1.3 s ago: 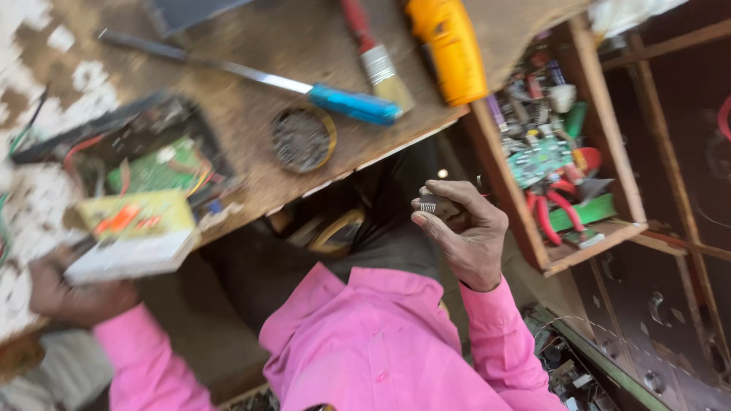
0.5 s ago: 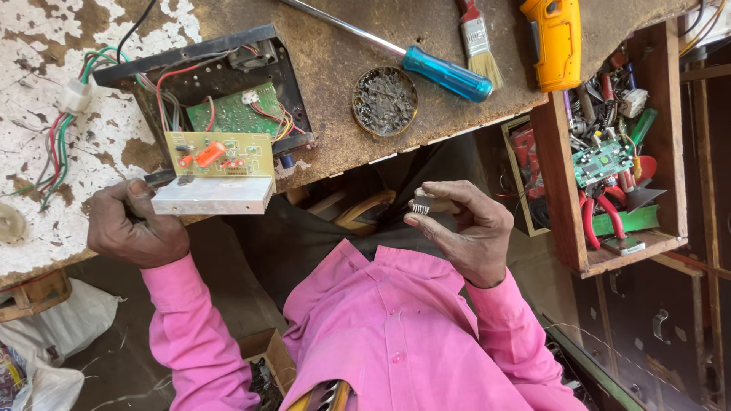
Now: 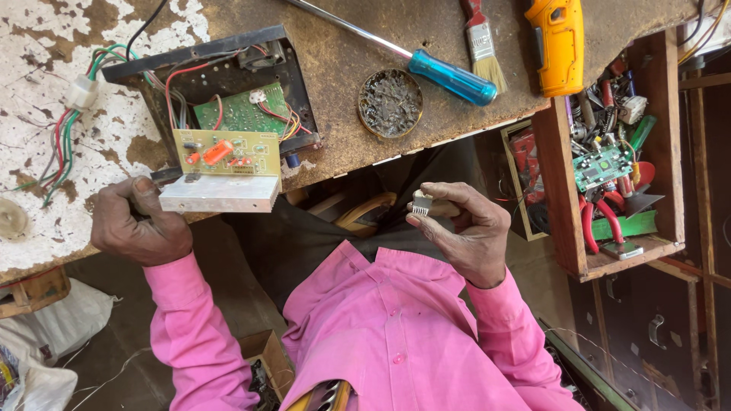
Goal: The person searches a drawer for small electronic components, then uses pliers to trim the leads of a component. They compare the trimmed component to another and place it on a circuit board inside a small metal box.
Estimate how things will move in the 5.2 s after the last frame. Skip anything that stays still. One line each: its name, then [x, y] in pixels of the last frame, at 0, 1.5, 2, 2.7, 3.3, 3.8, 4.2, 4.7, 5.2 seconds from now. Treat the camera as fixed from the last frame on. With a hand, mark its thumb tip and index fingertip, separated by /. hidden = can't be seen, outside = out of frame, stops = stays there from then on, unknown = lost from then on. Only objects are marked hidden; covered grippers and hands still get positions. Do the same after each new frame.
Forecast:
black multi-pin IC chip: [421, 204] [377, 137] stops
wooden drawer of parts: [614, 160] [614, 160] [614, 160] [614, 160] [614, 160] [614, 160] [609, 170] [609, 184] [575, 182]
purple tube: [569, 112] [569, 112] [569, 112] [569, 112] [626, 102] [626, 117] stops
left hand: [141, 180]/[148, 193] [142, 176]/[145, 191] [128, 179]/[135, 192] [357, 213]/[358, 218] [475, 137]/[465, 143] [491, 151]/[484, 158] [557, 137]/[544, 124] [576, 154]/[558, 133] [573, 163]/[577, 100]
right hand: [415, 219]/[425, 187] [370, 149]/[374, 114] [447, 182]/[464, 152] [615, 184]/[627, 161] [612, 143]/[619, 134] outside [619, 253]/[610, 233] [615, 263]/[605, 238] [608, 256]/[596, 231]

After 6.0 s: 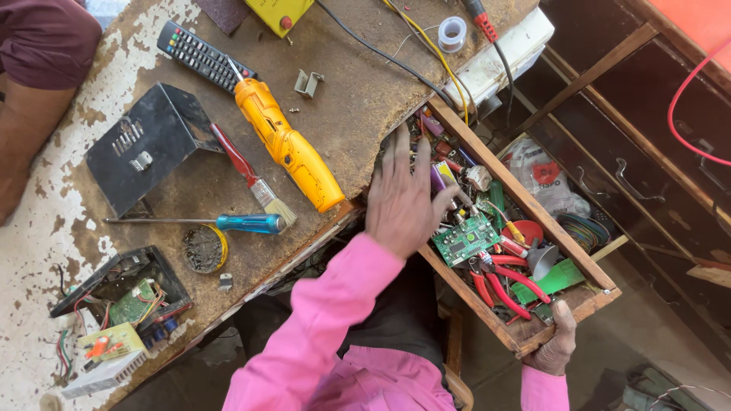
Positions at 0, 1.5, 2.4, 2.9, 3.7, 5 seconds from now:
loose green circuit board: [466, 239] [466, 239] [466, 239] [466, 239] [466, 239] [429, 173]
green-handled screwdriver: [496, 200] [496, 200] [496, 200] [496, 200] [496, 200] [451, 176]
purple tube: [440, 185] [456, 206] [419, 158] [420, 145] [403, 154] hidden
left hand: [456, 195]/[417, 141] [478, 197]/[443, 123] [475, 227]/[488, 189] [423, 177]/[437, 151] [405, 183]/[422, 150] [429, 184]/[443, 162]
right hand: [561, 300]/[557, 267] [562, 303]/[555, 272] [563, 304]/[553, 274] [560, 308]/[553, 275] [559, 305]/[550, 260] [562, 315]/[550, 285]

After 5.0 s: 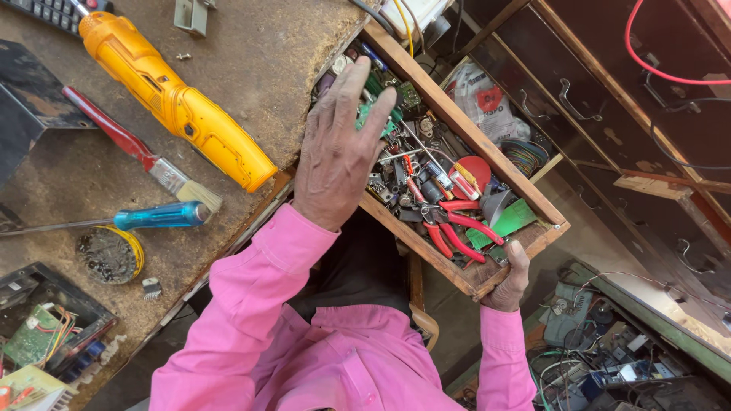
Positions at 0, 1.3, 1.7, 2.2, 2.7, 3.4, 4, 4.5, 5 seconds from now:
wooden drawer of parts: [440, 177] [438, 174] [441, 176] [441, 173] [445, 174] [442, 157] [420, 158] stops
loose green circuit board: [375, 120] [357, 97] [361, 97] [361, 88] [333, 78] stops
green-handled screwdriver: [400, 120] [385, 85] [384, 84] [360, 57] stops
left hand: [376, 131]/[389, 104] [378, 150]/[381, 141] [364, 127]/[375, 121] [353, 122]/[378, 107] [389, 164]/[396, 138] [374, 158]/[393, 140] [210, 253]/[196, 262] [211, 276]/[188, 276] [223, 272]/[200, 279]
right hand: [516, 245]/[503, 217] [516, 245]/[504, 214] [517, 244]/[507, 213] [518, 243]/[506, 212] [522, 244]/[509, 216] [520, 224]/[499, 205] [412, 213]/[411, 181] [370, 125]/[362, 92] [439, 191]/[419, 138]

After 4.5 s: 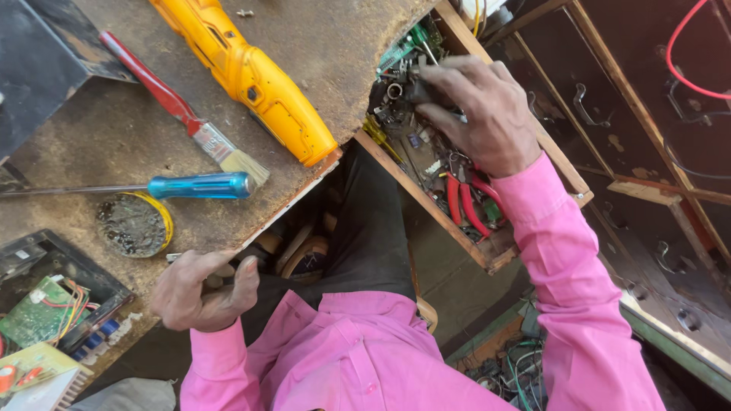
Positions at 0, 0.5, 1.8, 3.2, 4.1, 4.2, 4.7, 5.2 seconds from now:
black multi-pin IC chip: hidden hidden hidden [270, 399] outside outside outside [275, 403]
red-handled cutting pliers: [474, 200] [474, 200] [413, 136] [445, 132] stops
left hand: [249, 253]/[223, 252] [262, 249]/[238, 255] [270, 241]/[246, 248] outside/[254, 392] outside outside outside/[278, 409] [273, 404]/[276, 391]
right hand: [424, 109]/[425, 74] [479, 181]/[474, 126] [423, 151]/[428, 129] [283, 387]/[275, 406] outside outside outside [283, 407]/outside

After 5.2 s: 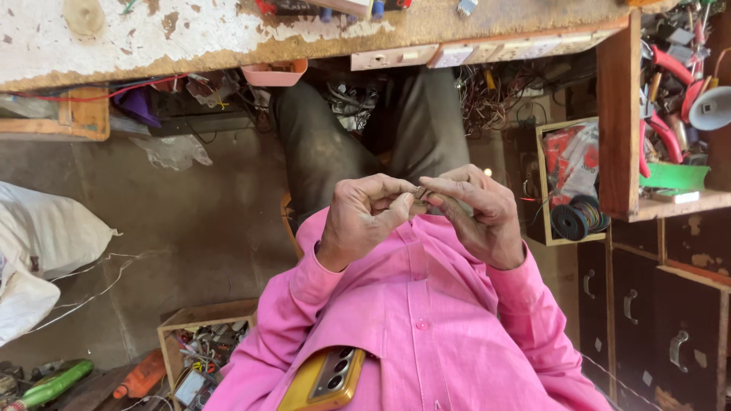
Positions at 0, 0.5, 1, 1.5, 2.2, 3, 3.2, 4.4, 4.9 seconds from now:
black multi-pin IC chip: [421, 193] [420, 167] [388, 144] [372, 136] [440, 150] [494, 119] [478, 118] [444, 122] [447, 125]
left hand: [407, 199]/[416, 191] [404, 172]/[412, 165] [377, 154]/[385, 145] [363, 147]/[368, 144] [408, 163]/[415, 160] [479, 123]/[484, 120] [462, 120]/[469, 118] [432, 123]/[437, 119] [431, 120]/[440, 118]
right hand: [432, 198]/[425, 179] [428, 169]/[424, 153] [397, 148]/[391, 129] [382, 136]/[369, 118] [480, 139]/[466, 120] [506, 122]/[498, 106] [489, 120]/[483, 105] [456, 127]/[452, 108] [459, 127]/[454, 111]

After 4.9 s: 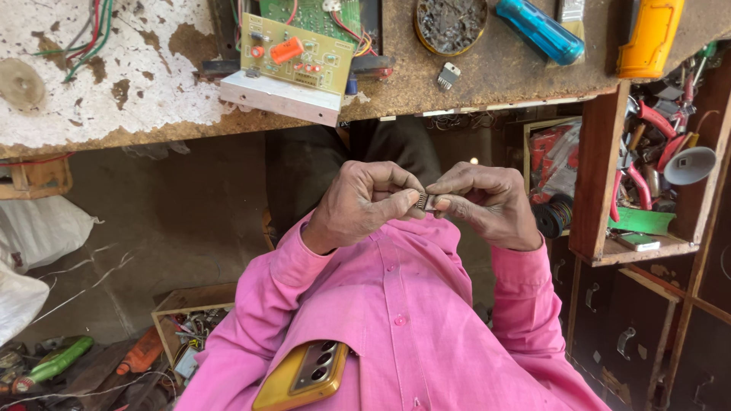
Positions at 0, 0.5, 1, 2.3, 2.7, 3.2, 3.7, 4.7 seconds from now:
black multi-pin IC chip: [426, 202] [427, 199] [426, 199] [424, 205] [426, 205] [421, 183] [408, 175] [443, 118]
left hand: [411, 197]/[420, 192] [412, 191]/[421, 189] [411, 193]/[421, 190] [410, 197]/[418, 196] [412, 198]/[420, 195] [415, 198]/[415, 170] [395, 179]/[399, 165] [430, 121]/[434, 102]
right hand: [437, 206]/[434, 190] [441, 200]/[434, 187] [440, 204]/[437, 190] [438, 208]/[433, 196] [440, 204]/[435, 193] [433, 187]/[436, 175] [415, 184]/[419, 168] [616, 196]/[626, 194]

